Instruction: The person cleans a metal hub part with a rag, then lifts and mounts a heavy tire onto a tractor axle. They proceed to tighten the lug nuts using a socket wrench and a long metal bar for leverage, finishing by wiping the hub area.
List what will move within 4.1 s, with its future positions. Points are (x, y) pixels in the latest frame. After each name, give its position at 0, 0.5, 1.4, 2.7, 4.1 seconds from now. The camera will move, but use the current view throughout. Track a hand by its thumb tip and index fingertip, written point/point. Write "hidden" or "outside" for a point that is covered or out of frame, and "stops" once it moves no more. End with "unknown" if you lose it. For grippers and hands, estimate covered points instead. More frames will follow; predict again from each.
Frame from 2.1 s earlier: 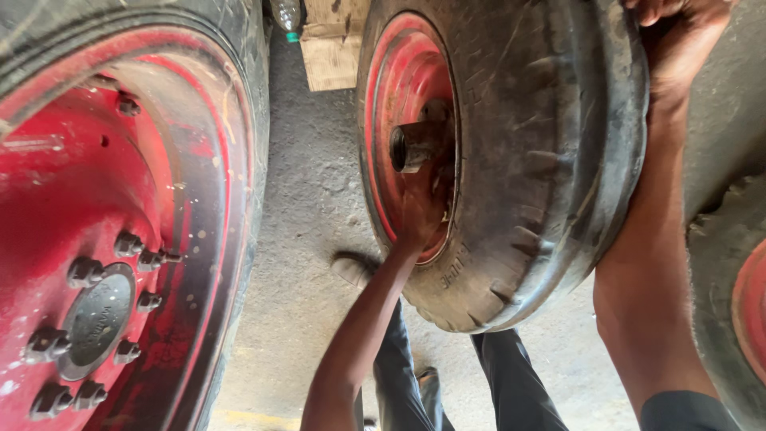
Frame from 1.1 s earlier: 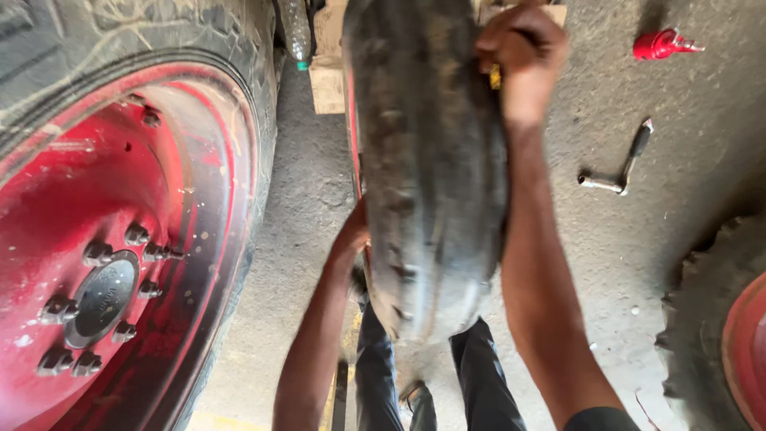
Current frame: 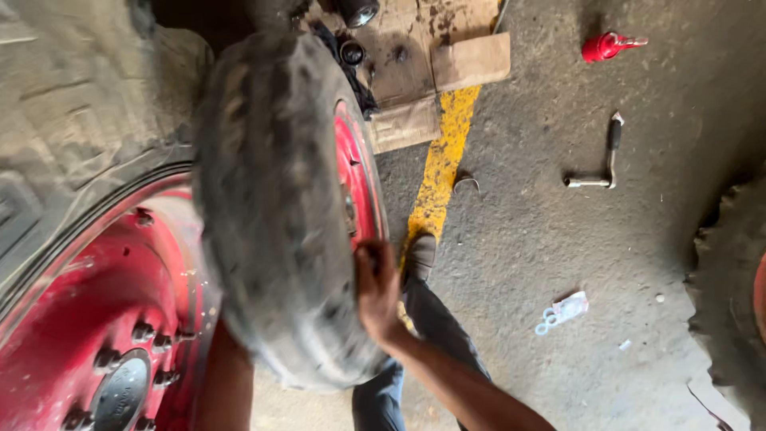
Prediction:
small tire with red rim: (291, 210) (272, 211) (258, 221) (266, 217) (267, 230)
right hand: (364, 245)/(361, 247) (346, 247)/(346, 239) (308, 252)/(312, 241) (309, 240)/(312, 253) (318, 263)/(318, 258)

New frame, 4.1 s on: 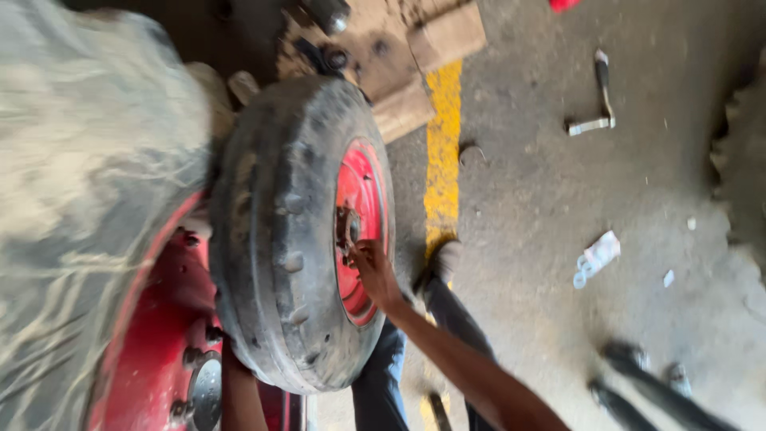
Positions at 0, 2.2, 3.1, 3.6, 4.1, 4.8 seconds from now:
ratchet socket wrench with black grip: (606, 108) (606, 108) (606, 108) (606, 108) (606, 108) (569, 112)
dirty whitish rag: hidden outside outside (529, 232) (474, 181) (428, 178)
right hand: (355, 253)/(354, 250) outside unknown

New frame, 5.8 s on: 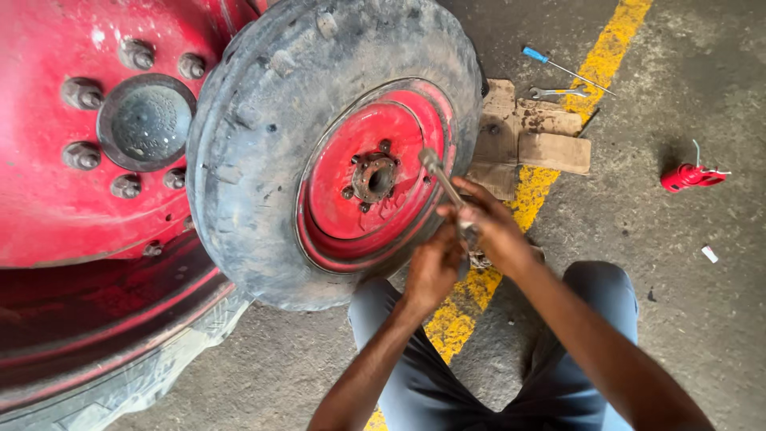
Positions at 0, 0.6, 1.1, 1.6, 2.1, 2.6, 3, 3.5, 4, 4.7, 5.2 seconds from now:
ratchet socket wrench with black grip: (461, 215) (426, 202) (432, 169) (428, 188) (400, 200) (397, 220) (412, 209) (415, 199) (420, 200) (411, 205) (400, 199)
left hand: (461, 245)/(467, 233) (352, 170)/(359, 153) (350, 170)/(358, 154) (351, 175)/(359, 154) (350, 173)/(359, 155) (350, 175)/(357, 156) (350, 177)/(358, 157) (350, 177)/(362, 160) (362, 179)/(368, 163) (364, 173)/(371, 159) (346, 176)/(359, 161)
right hand: (460, 213)/(456, 188) (427, 222)/(414, 193) (425, 205)/(404, 198) (425, 214)/(400, 194) (390, 209)/(397, 196) (397, 200)/(398, 197) (400, 199)/(404, 198) (404, 211)/(407, 195) (404, 217)/(398, 186) (412, 222)/(404, 189) (390, 206)/(392, 195)

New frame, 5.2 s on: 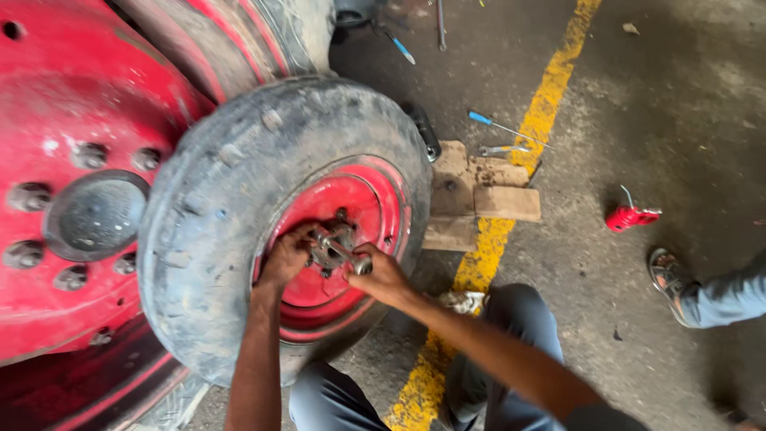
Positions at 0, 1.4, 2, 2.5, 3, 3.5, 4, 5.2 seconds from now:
ratchet socket wrench with black grip: (358, 262) (368, 255) (364, 261) (352, 261) (358, 272) (354, 279) (361, 278) (354, 275)
right hand: (347, 271)/(349, 260) (353, 264)/(356, 245) (358, 274)/(351, 253) (348, 268)/(343, 243) (346, 266)/(345, 249) (345, 264)/(344, 252) (347, 265)/(343, 242) (345, 254)/(344, 245)

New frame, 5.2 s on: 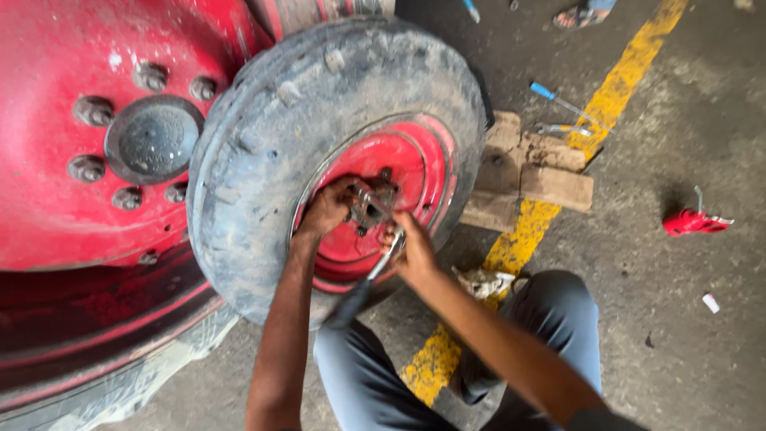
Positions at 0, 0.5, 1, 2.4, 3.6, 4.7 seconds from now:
ratchet socket wrench with black grip: (391, 245) (394, 249) (396, 234) (401, 237) (390, 254) (414, 220)
left hand: (350, 205)/(359, 186) (346, 207)/(358, 186) (346, 204)/(357, 185) (346, 207)/(357, 188) (392, 224)/(392, 208) (414, 217)/(400, 218)
right hand: (388, 223)/(387, 214) (389, 232)/(390, 212) (392, 242)/(386, 207) (385, 242)/(385, 216) (399, 219)/(397, 215) (440, 205)/(428, 199)

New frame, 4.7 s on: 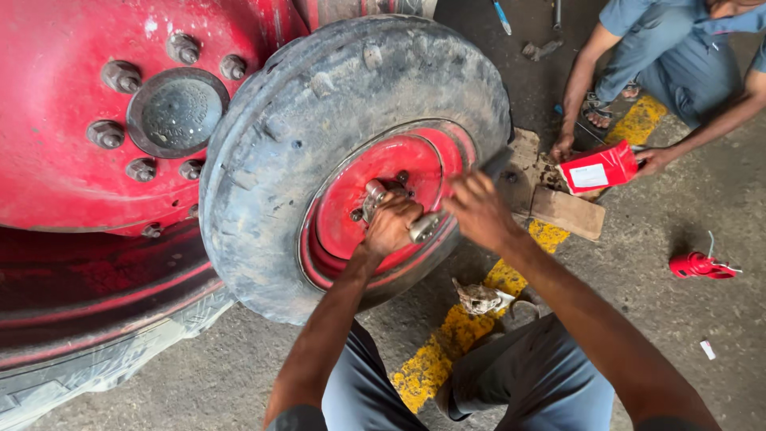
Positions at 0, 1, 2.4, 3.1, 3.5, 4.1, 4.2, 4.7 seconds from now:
ratchet socket wrench with black grip: (429, 223) (405, 256) (408, 235) (414, 242) (416, 238) (424, 235) (425, 227) (431, 219)
right hand: (456, 210)/(445, 203) (379, 269)/(376, 264) (383, 264)/(384, 267) (403, 246)/(408, 245) (406, 247)/(408, 242) (443, 223)/(447, 206) (409, 255)/(410, 245) (454, 205)/(462, 177)

